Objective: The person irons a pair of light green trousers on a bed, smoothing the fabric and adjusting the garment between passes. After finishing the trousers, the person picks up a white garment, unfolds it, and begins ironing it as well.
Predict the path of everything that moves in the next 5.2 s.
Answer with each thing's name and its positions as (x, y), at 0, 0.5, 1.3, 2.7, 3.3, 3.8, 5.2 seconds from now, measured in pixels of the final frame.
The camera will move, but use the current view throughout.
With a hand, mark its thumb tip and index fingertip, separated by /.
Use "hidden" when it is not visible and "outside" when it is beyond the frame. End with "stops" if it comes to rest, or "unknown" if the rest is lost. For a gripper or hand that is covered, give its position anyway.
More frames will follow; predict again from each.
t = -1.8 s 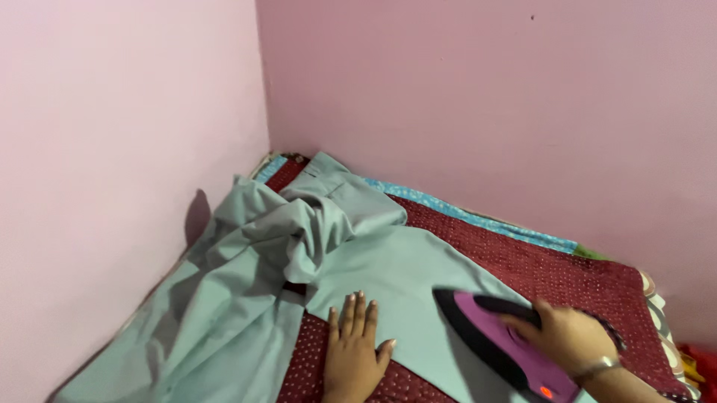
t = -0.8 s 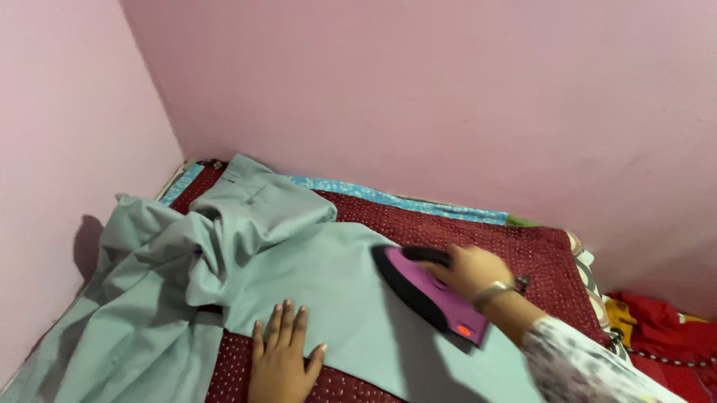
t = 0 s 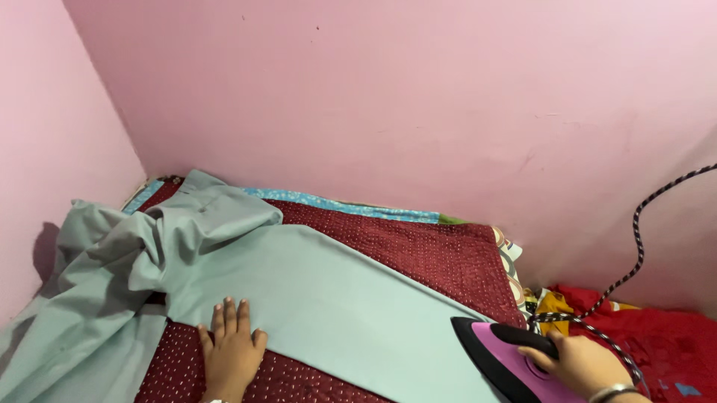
pink and black iron: (518, 365) (409, 292) (369, 256) (478, 234) (489, 252) stops
light green trousers: (190, 272) (190, 272) (190, 272) (190, 272) (245, 274) (256, 281) (288, 303)
left hand: (257, 331)/(241, 301) (265, 322)/(249, 292) (270, 316)/(250, 292) (298, 346)/(277, 321) (326, 337)/(334, 326) (328, 361)/(331, 342) (226, 278)/(211, 249)
right hand: (523, 352)/(556, 354) (402, 271)/(433, 269) (359, 233)/(389, 232) (491, 260)/(497, 238) (438, 303)/(448, 288) (362, 259)/(380, 245) (326, 238)/(341, 231)

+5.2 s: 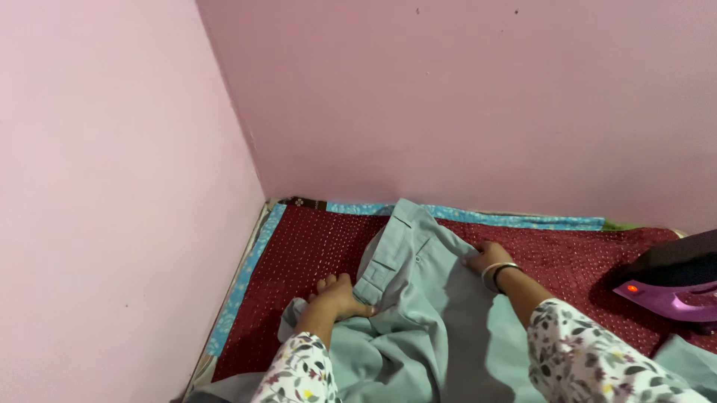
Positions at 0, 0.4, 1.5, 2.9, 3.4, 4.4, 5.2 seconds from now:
pink and black iron: (680, 282) (680, 282) (680, 282) (680, 282) (703, 239) (553, 322) (489, 336)
light green trousers: (420, 330) (401, 292) (427, 316) (425, 306) (427, 311) (407, 306) (407, 306)
left hand: (370, 315)/(343, 280) (323, 204)/(320, 187) outside outside/(481, 364) outside outside/(441, 370) (436, 397)/(407, 357)
right hand: (464, 260)/(476, 248) (516, 226)/(516, 209) (656, 353)/(660, 351) (690, 331)/outside outside (536, 288)/(559, 282) (471, 298)/(499, 291)

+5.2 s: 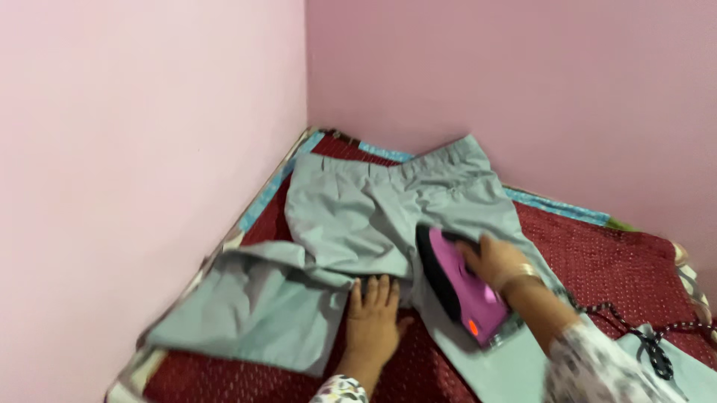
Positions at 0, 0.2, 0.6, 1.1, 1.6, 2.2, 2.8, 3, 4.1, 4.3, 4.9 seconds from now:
pink and black iron: (464, 285) (499, 363) (471, 285) (488, 356) (451, 260) (467, 301) (504, 362) (516, 330) (539, 272) (529, 302) (534, 283)
light green trousers: (398, 252) (415, 269) (404, 269) (417, 277) (407, 275) stops
left hand: (407, 319)/(391, 283) (376, 305)/(385, 282) (388, 308)/(378, 305) (403, 293)/(393, 258) (393, 292)/(387, 262) (389, 295)/(382, 265) (435, 282)/(423, 250) (422, 294)/(414, 262) (414, 294)/(410, 264) (419, 291)/(415, 263) (421, 287)/(417, 259)
right hand: (458, 245)/(483, 249) (505, 340)/(532, 344) (470, 247)/(496, 255) (489, 327)/(518, 332) (448, 232)/(470, 237) (468, 273)/(488, 273) (517, 363)/(534, 347) (523, 320)/(549, 314) (533, 248)/(557, 242) (517, 273)/(542, 274) (532, 251)/(558, 261)

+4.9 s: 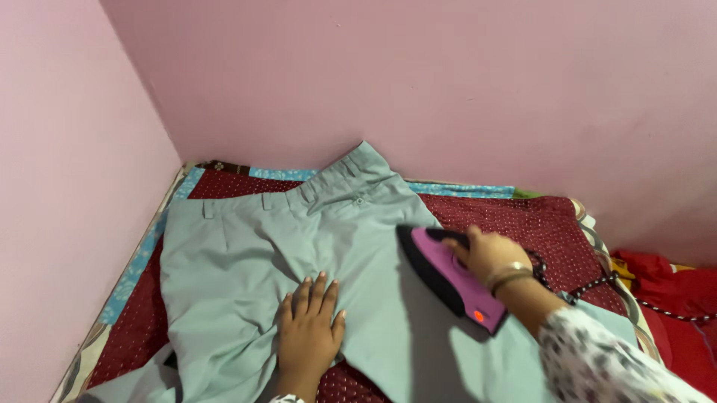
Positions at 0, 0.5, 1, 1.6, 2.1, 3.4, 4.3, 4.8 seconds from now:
pink and black iron: (454, 276) (409, 393) (470, 286) (452, 368) (443, 335) (323, 259) (386, 273) (360, 290)
left hand: (342, 313)/(332, 282) (345, 316)/(335, 283) (340, 318)/(331, 281) (339, 322)/(330, 284) (323, 294)/(311, 267) (247, 263)/(222, 243) stops
right hand: (446, 243)/(474, 243) (432, 390)/(457, 369) (474, 242)/(504, 250) (460, 350)/(493, 344) (441, 304)/(466, 313) (335, 240)/(359, 239) (393, 256)/(420, 254) (375, 285)/(398, 276)

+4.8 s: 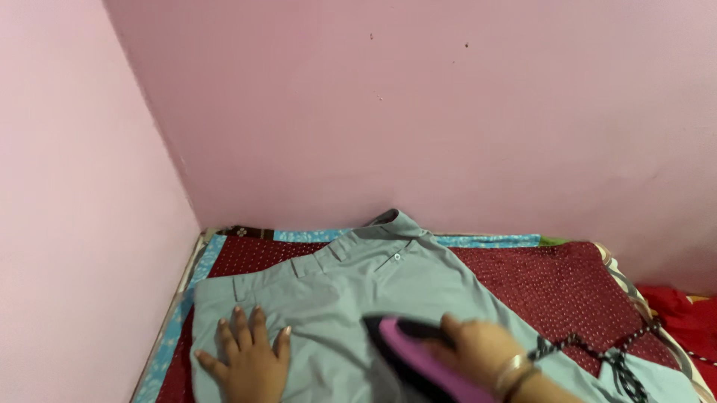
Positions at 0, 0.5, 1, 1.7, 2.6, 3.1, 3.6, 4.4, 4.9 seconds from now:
pink and black iron: (432, 363) (465, 301) (436, 327) (558, 354) (564, 256) (599, 275) stops
light green trousers: (364, 345) (364, 345) (364, 345) (364, 345) (387, 338) (409, 360) outside outside outside
left hand: (284, 332)/(254, 310) (288, 332)/(257, 310) (290, 334)/(258, 312) (285, 333)/(257, 308) (245, 327)/(201, 322) (319, 308)/(311, 300) outside outside outside
right hand: (433, 347)/(453, 334) (459, 266)/(484, 266) (435, 300)/(463, 295) (551, 306)/(568, 310) (556, 288)/(572, 267) (483, 294)/(478, 289) (456, 340)/(469, 348) outside outside

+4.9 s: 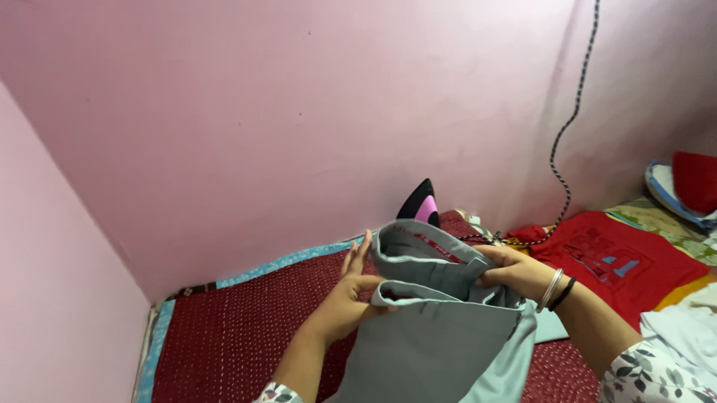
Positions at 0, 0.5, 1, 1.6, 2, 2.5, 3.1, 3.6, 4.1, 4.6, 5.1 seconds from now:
light green trousers: (437, 336) (443, 328) (489, 298) (539, 203) (555, 174) (441, 139) (368, 330) (382, 336) (389, 329) (410, 326) (408, 312)
left hand: (402, 312)/(404, 290) (445, 272)/(449, 257) (512, 227)/(497, 179) (509, 212)/(482, 180) (516, 232)/(499, 232) (346, 139)/(332, 133) (352, 351)/(348, 350) (418, 398)/(429, 377) (401, 370)/(400, 365) (241, 344)/(237, 339) (262, 393)/(305, 372)
right hand: (478, 280)/(454, 259) (543, 284)/(518, 251) (536, 236)/(518, 205) (628, 55)/(590, 26) outside (649, 4)/outside (541, 290)/(506, 292) (570, 275)/(550, 280) (436, 367)/(417, 342) (459, 279)/(446, 271) (462, 279)/(457, 268)

